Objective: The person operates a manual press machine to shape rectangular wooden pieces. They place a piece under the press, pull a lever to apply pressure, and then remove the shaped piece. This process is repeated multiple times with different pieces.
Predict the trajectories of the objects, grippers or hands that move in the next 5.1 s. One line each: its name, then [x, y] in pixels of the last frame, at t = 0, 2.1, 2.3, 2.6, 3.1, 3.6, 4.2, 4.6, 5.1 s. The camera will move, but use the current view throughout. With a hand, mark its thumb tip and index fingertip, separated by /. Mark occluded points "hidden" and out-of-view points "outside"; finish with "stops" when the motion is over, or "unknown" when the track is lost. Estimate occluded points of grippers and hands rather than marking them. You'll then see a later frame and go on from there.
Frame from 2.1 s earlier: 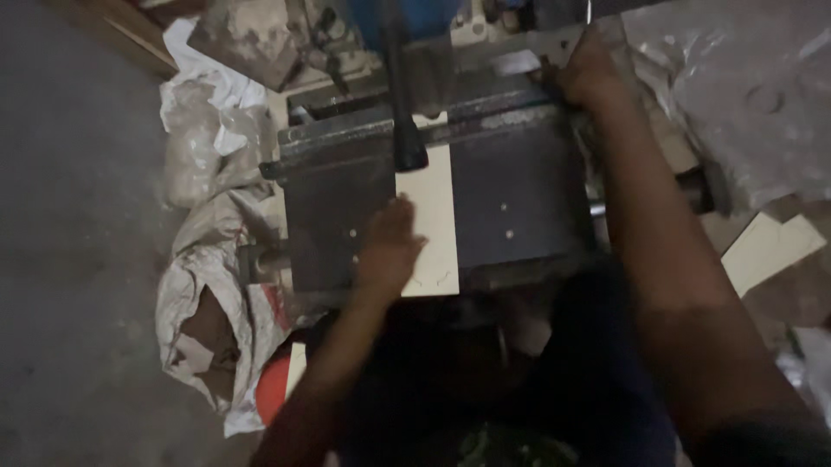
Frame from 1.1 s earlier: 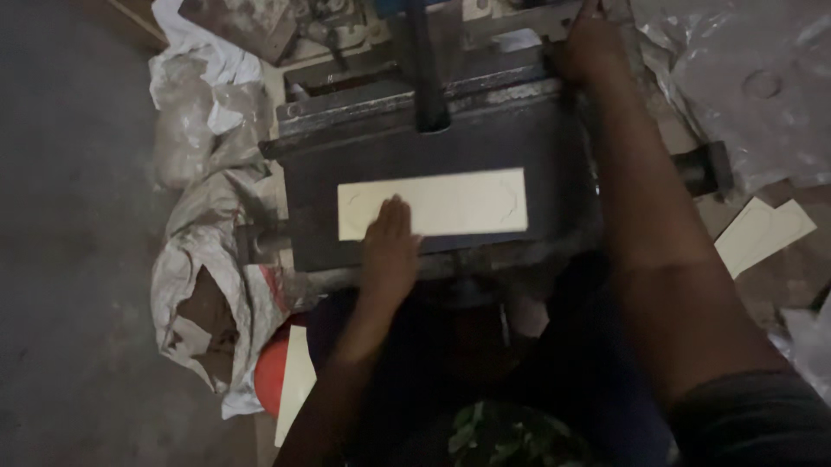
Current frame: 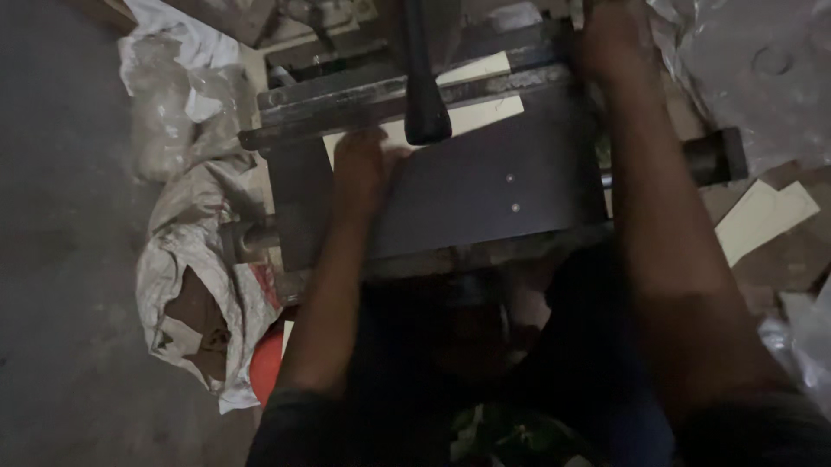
pale rectangular wooden piece: [418, 117] [326, 300] stops
black press lever with knob: [426, 114] hidden hidden hidden [374, 79] [410, 81] [325, 106] [333, 105] [361, 98]
thin metal clamp lever: [602, 19] [601, 256] stops
dark sliding machine table: [432, 179] [432, 179] [432, 179] [432, 179] [432, 179] [392, 178] [415, 167] [439, 166] [474, 153]
metal handwheel with crank handle: hidden [465, 266] [459, 270] [460, 275] [464, 276] [472, 270] [453, 277] [448, 277] [462, 273]
right hand: [567, 35]/[584, 4] [474, 286]/[491, 296] [461, 294]/[471, 302] [456, 300]/[465, 306] [458, 299]/[467, 305] [478, 291]/[488, 290] [467, 305]/[468, 307] [407, 314]/[405, 321] [471, 290]/[469, 291]

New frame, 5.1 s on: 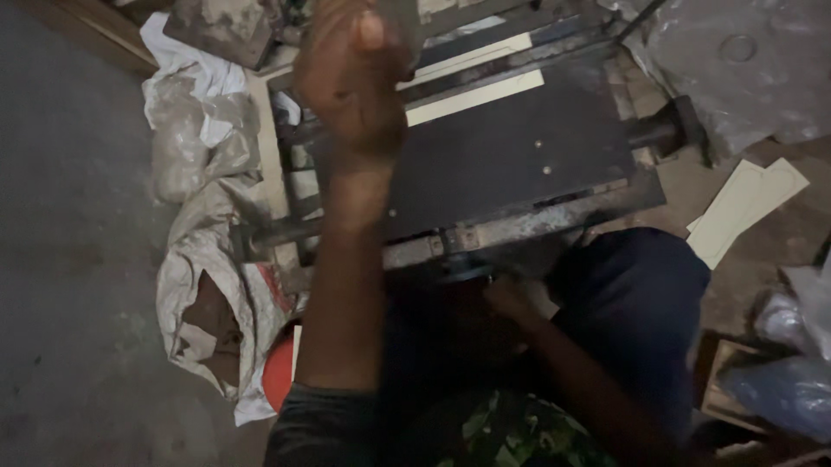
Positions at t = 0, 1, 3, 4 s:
pale rectangular wooden piece: [444, 99] [444, 99] [444, 99] [421, 110]
black press lever with knob: [353, 39] [344, 44] hidden [367, 58]
thin metal clamp lever: [641, 17] [641, 17] [641, 17] outside
dark sliding machine table: [467, 149] [490, 143] [461, 152] [433, 166]
left hand: [358, 33]/[388, 71] [358, 27]/[385, 63] outside [524, 133]/[496, 97]
right hand: [477, 288]/[475, 290] [437, 315]/[439, 309] [466, 294]/[464, 295] [548, 34]/[576, 18]

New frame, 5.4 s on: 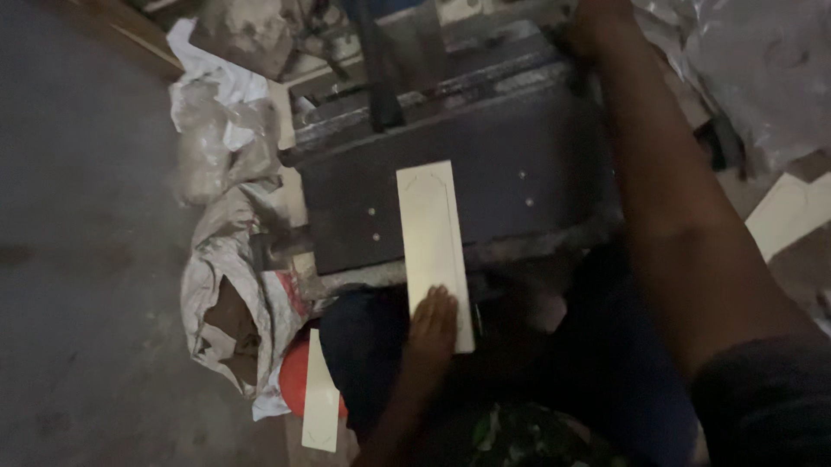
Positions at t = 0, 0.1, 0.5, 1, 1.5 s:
pale rectangular wooden piece: [434, 256] [444, 232] [445, 177] [450, 167] [444, 169]
thin metal clamp lever: [591, 13] [584, 13] [602, 11] [597, 11] [622, 34]
left hand: [434, 313]/[446, 285] [455, 292]/[463, 266] [451, 265]/[464, 218] [470, 248]/[474, 185] [472, 242]/[467, 185]
right hand: [557, 29]/[584, 13] [555, 23]/[581, 8] [554, 24]/[582, 5] [547, 28]/outside [585, 28]/[599, 28]

